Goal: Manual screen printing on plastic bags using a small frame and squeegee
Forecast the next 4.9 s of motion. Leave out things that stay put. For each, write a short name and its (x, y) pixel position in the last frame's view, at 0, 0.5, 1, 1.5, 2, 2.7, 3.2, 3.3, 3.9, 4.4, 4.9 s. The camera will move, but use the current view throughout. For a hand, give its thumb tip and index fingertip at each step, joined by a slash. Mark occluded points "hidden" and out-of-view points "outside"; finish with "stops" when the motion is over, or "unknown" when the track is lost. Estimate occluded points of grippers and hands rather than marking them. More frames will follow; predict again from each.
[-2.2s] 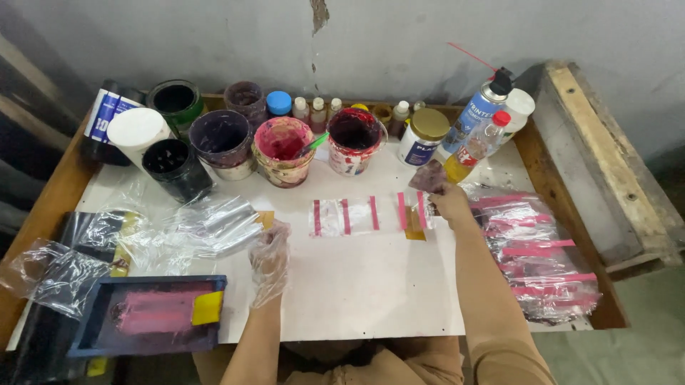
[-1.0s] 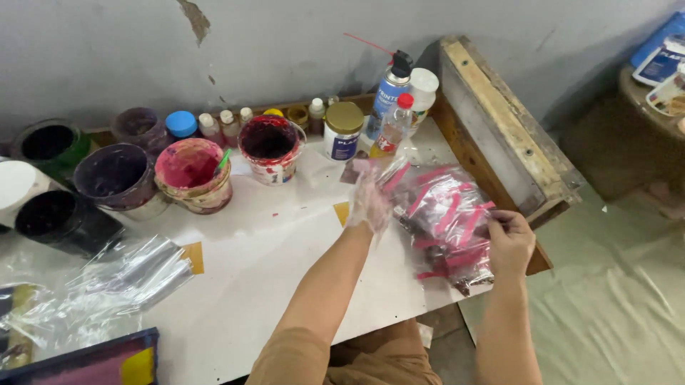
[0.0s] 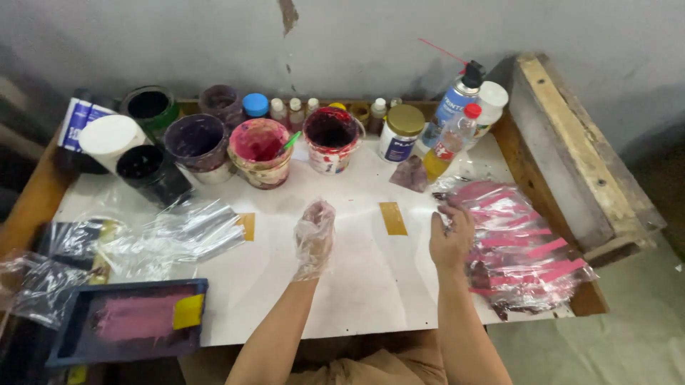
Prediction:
clear unprinted plastic bag: hidden hidden hidden (172, 180) (275, 185) (336, 205) (342, 195) (339, 211) (328, 225) stops
left hand: (331, 207)/(323, 204) (212, 235)/(223, 239) (143, 270)/(157, 263) (189, 248)/(202, 242) (250, 216)/(279, 208) (303, 215)/(312, 222) (304, 198)/(308, 198) (294, 200)/(297, 202) (276, 232)/(252, 243) (274, 215)/(244, 243) (276, 232)/(261, 219)
right hand: (439, 213)/(442, 210) (284, 226)/(279, 215) (210, 210)/(210, 205) (196, 185)/(190, 159) (299, 199)/(300, 179) (372, 217)/(376, 208) (375, 219)/(375, 212) (380, 221)/(380, 215) (378, 241)/(380, 240) (387, 225)/(396, 217) (392, 227)/(387, 218)

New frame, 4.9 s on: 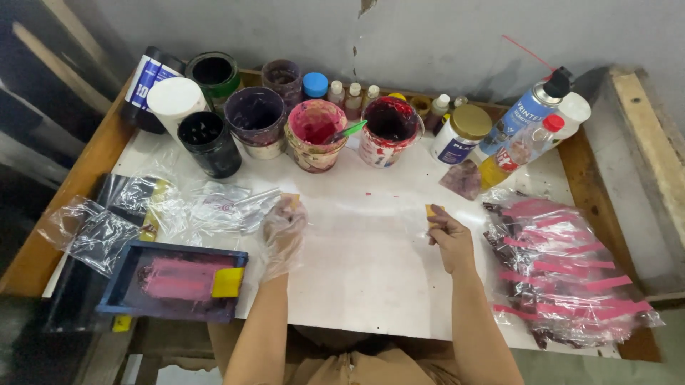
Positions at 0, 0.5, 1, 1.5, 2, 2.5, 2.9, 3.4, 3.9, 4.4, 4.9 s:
left hand: (311, 217)/(297, 201) (288, 207)/(296, 207) (296, 204)/(291, 201) (302, 207)/(289, 201) (306, 203)/(288, 194) (306, 207)/(290, 195) (309, 211)/(293, 203) (306, 210)/(282, 199) (293, 197)/(276, 194) (300, 204)/(290, 198) (276, 213)/(279, 201)
right hand: (431, 232)/(428, 222) (434, 244)/(428, 223) (434, 209)/(433, 208) (407, 219)/(420, 206) (418, 213)/(428, 196) (425, 209)/(432, 192) (423, 209)/(431, 190) (425, 209)/(432, 189) (424, 208)/(433, 189) (397, 206)/(400, 192) (415, 207)/(421, 195)

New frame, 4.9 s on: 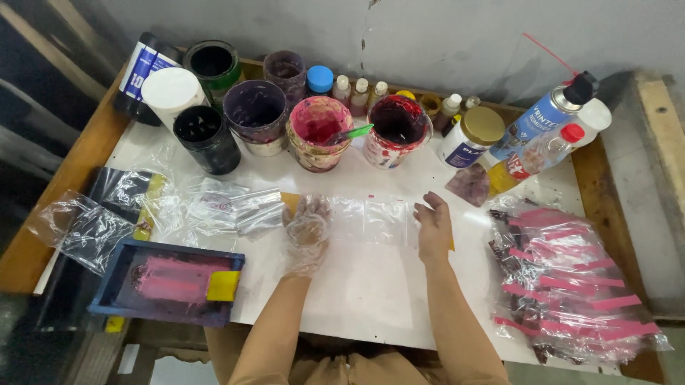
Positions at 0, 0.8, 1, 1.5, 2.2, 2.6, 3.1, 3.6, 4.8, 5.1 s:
left hand: (276, 210)/(279, 197) (283, 209)/(302, 193) (282, 208)/(301, 193) (306, 206)/(307, 191) (315, 215)/(324, 204) (316, 216)/(323, 204) (276, 207)/(295, 192) (306, 199)/(309, 187) (322, 216)/(323, 201) (287, 202)/(314, 192)
right hand: (419, 209)/(427, 196) (457, 209)/(462, 200) (413, 204)/(416, 189) (449, 196)/(454, 187) (338, 199)/(346, 180) (359, 200)/(369, 183) (349, 221)/(370, 191) (364, 223)/(387, 194) (336, 263)/(354, 230) (334, 244)/(353, 213)

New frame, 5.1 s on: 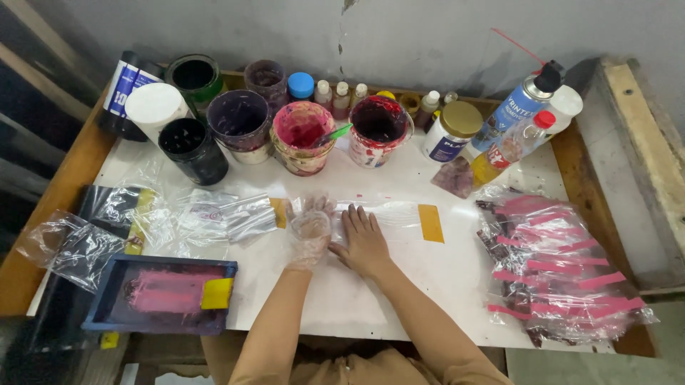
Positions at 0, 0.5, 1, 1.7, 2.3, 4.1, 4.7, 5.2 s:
left hand: (278, 208)/(304, 195) (287, 207)/(309, 199) (336, 219)/(332, 198) (351, 229)/(317, 199) (302, 222)/(287, 198) (314, 215)/(317, 195) (338, 214)/(335, 195) (349, 217)/(340, 197)
right hand: (327, 244)/(344, 213) (385, 223)/(408, 202) (332, 231)/(347, 205) (358, 223)/(379, 198) (316, 228)/(326, 204) (316, 231)/(337, 206) (369, 229)/(389, 206) (369, 221)/(391, 200)

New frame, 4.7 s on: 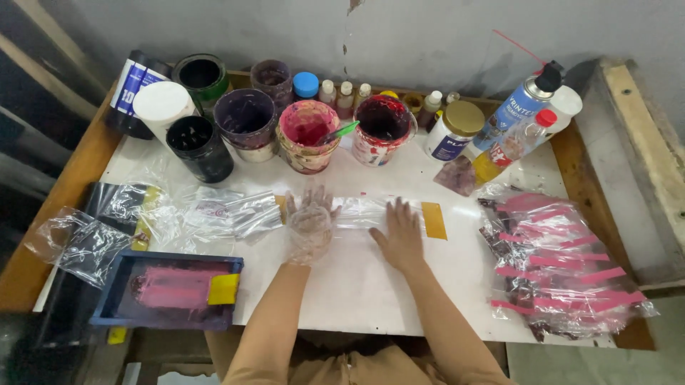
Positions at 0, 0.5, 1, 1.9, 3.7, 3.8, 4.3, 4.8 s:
left hand: (340, 213)/(338, 194) (351, 216)/(343, 196) (282, 211)/(299, 192) (333, 215)/(325, 195) (350, 216)/(343, 197) (343, 214)/(331, 193) (355, 222)/(350, 201) (352, 227)/(339, 197)
right hand: (371, 228)/(391, 205) (371, 220)/(392, 199) (345, 222)/(361, 195) (339, 221)/(364, 199) (347, 245)/(365, 216) (364, 244)/(384, 217) (331, 233)/(343, 204) (349, 225)/(368, 202)

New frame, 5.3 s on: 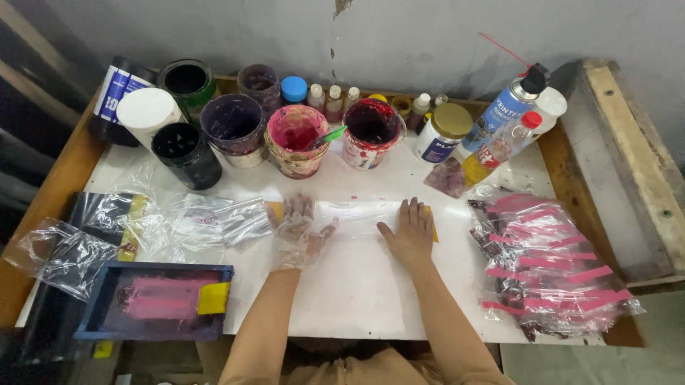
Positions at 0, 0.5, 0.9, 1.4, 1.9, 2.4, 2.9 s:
left hand: (337, 228)/(314, 194) (334, 242)/(324, 210) (331, 233)/(325, 206) (327, 221)/(314, 199) (334, 234)/(313, 205) (314, 259)/(295, 242) (98, 276)/(109, 290)
right hand: (376, 223)/(403, 205) (349, 265)/(363, 233) (322, 244)/(336, 215) (374, 218)/(397, 201) (373, 219)/(395, 204) (312, 223)/(323, 202) (226, 249)/(227, 242)

